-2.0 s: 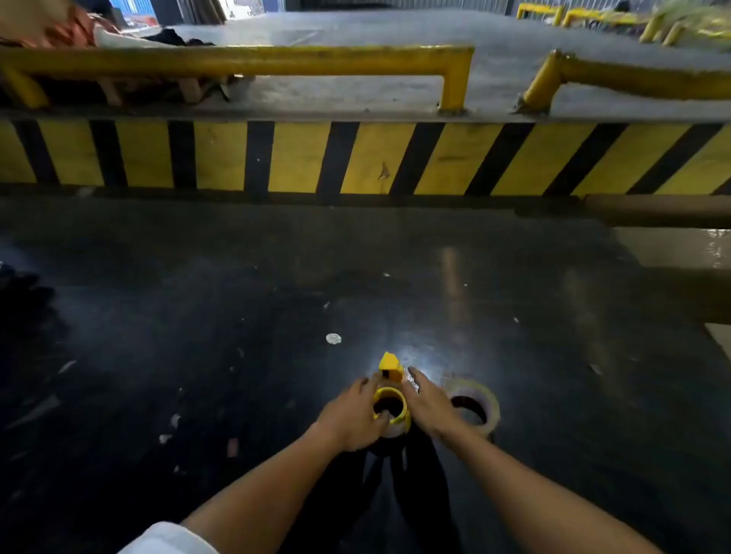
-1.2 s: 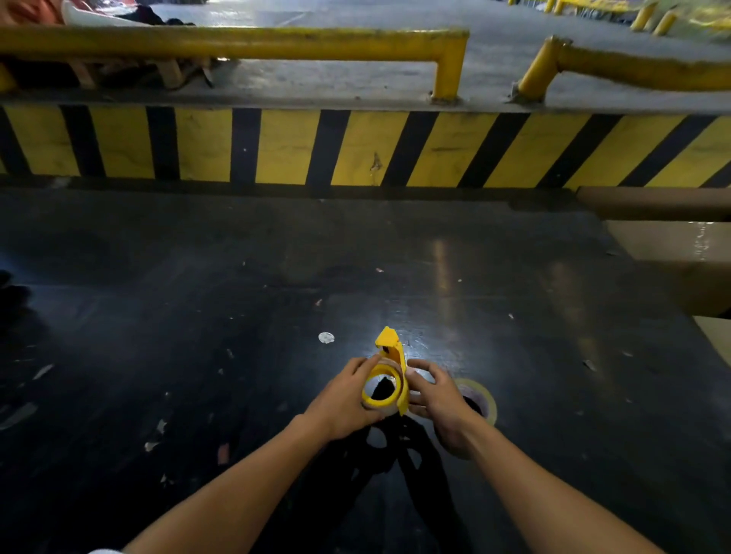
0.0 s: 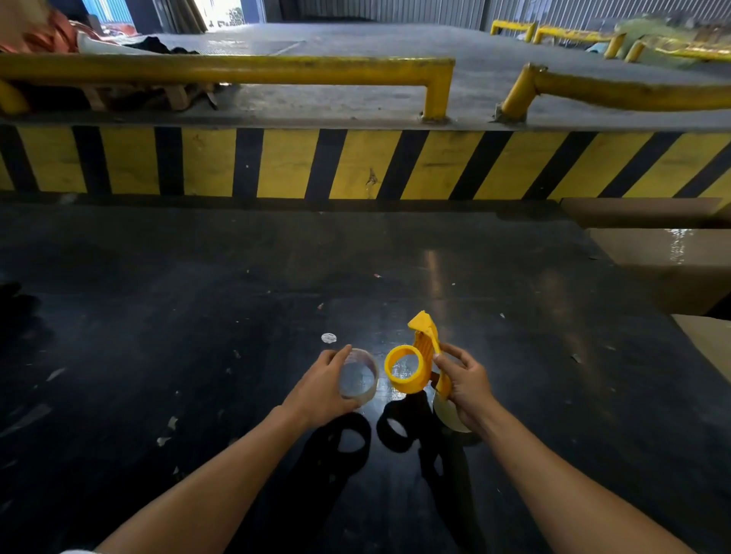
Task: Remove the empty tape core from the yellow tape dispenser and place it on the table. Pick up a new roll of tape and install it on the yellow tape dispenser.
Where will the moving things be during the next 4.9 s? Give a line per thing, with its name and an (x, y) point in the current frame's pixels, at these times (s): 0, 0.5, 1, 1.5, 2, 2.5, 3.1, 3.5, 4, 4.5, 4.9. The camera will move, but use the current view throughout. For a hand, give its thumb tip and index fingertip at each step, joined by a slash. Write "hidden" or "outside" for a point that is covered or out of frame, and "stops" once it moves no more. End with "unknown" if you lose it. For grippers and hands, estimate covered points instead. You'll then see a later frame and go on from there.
yellow tape dispenser: (423, 355) (423, 360) (489, 378) (525, 393) (546, 396) (496, 388) (478, 373) (469, 366) (465, 356) (479, 343) (444, 341)
empty tape core: (356, 376) (336, 410) (330, 409) stops
full roll of clear tape: (453, 411) (453, 411) (453, 411) (477, 393) (486, 386) (485, 363) (476, 374) (467, 377) (469, 373) (474, 358) (465, 359)
left hand: (372, 398)/(348, 341) (346, 428)/(321, 381) (420, 410)/(402, 360) (468, 429)/(451, 370) (486, 425)/(467, 373) (487, 400)/(462, 349) (481, 404)/(463, 351) (475, 405)/(450, 350) (464, 393)/(445, 339) (431, 341)/(408, 321) (448, 344)/(446, 336)
right hand: (431, 357)/(435, 348) (441, 364)/(439, 356) (508, 382)/(506, 371) (544, 396)/(541, 379) (563, 399)/(563, 383) (507, 392)/(508, 375) (485, 383)/(485, 364) (479, 375)/(476, 358) (472, 365)/(471, 349) (489, 351)/(471, 341) (464, 355)/(453, 343)

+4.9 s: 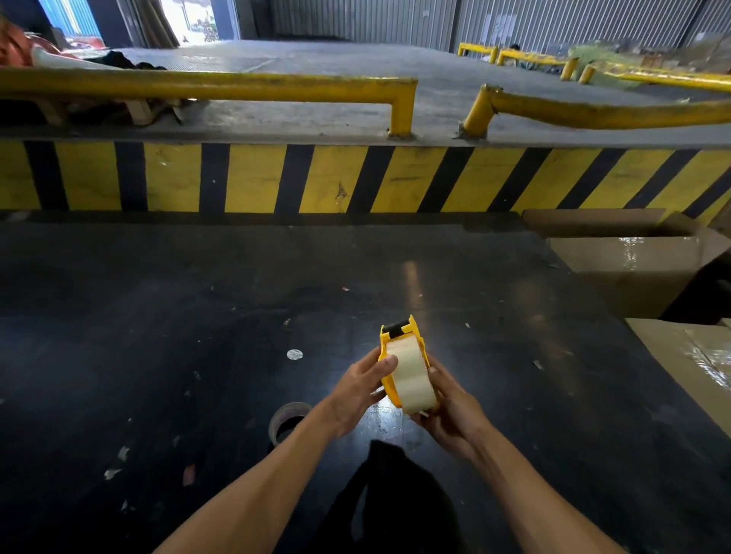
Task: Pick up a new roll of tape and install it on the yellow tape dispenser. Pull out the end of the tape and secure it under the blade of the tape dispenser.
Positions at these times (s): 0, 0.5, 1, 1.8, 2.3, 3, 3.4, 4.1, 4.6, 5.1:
yellow tape dispenser: (402, 354) (402, 356) (391, 361) (403, 362) (403, 367) (414, 374) (409, 372) (415, 382) (411, 379) (400, 359)
full roll of clear tape: (410, 372) (409, 375) (399, 386) (408, 393) (407, 399) (416, 414) (408, 411) (406, 421) (397, 418) (389, 390)
left hand: (404, 357)/(405, 348) (423, 377)/(403, 332) (414, 393)/(385, 332) (423, 392)/(391, 336) (424, 400)/(391, 338) (430, 417)/(404, 345) (424, 413)/(399, 342) (423, 422)/(404, 347) (411, 414)/(398, 349) (388, 374)/(385, 341)
right hand: (422, 367)/(412, 355) (410, 376)/(406, 356) (397, 370)/(391, 345) (412, 317)/(410, 324) (418, 319)/(418, 330) (407, 318)/(405, 325) (414, 313)/(416, 315) (418, 328)/(420, 338) (415, 351)/(424, 359) (416, 365)/(398, 361)

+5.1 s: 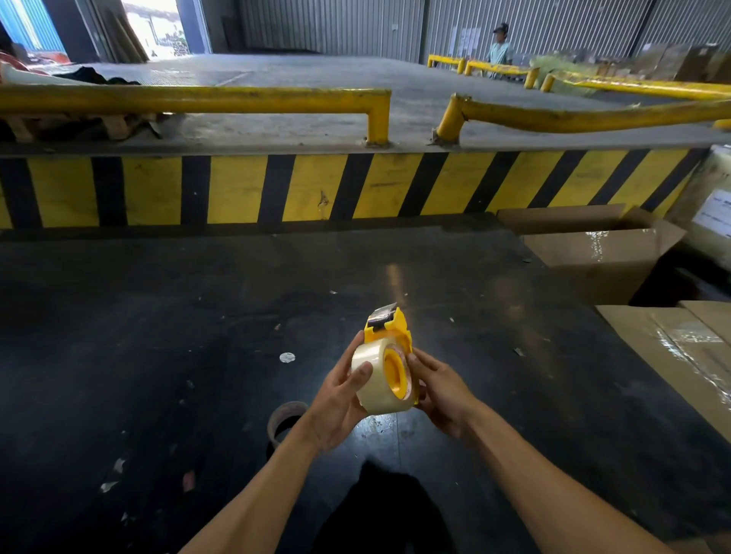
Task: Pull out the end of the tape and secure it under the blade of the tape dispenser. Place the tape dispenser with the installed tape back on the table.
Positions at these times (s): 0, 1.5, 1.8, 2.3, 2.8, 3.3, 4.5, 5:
yellow tape dispenser: (392, 348) (366, 341) (358, 351) (370, 376) (370, 376) (377, 379) (384, 392) (386, 397)
full roll of clear tape: (384, 376) (370, 380) (364, 393) hidden hidden hidden (371, 407) (378, 411)
left hand: (381, 361)/(376, 333) (375, 363)/(340, 315) (368, 379)/(330, 321) (370, 407)/(354, 336) (370, 402)/(352, 337) (380, 402)/(364, 347) (385, 436)/(355, 379) (394, 431)/(365, 390)
right hand: (407, 354)/(390, 352) (396, 362)/(379, 329) (383, 339)/(372, 324) (372, 319)/(373, 324) (373, 319)/(371, 320) (381, 351)/(380, 336) (382, 385)/(383, 361) (390, 386)/(384, 366)

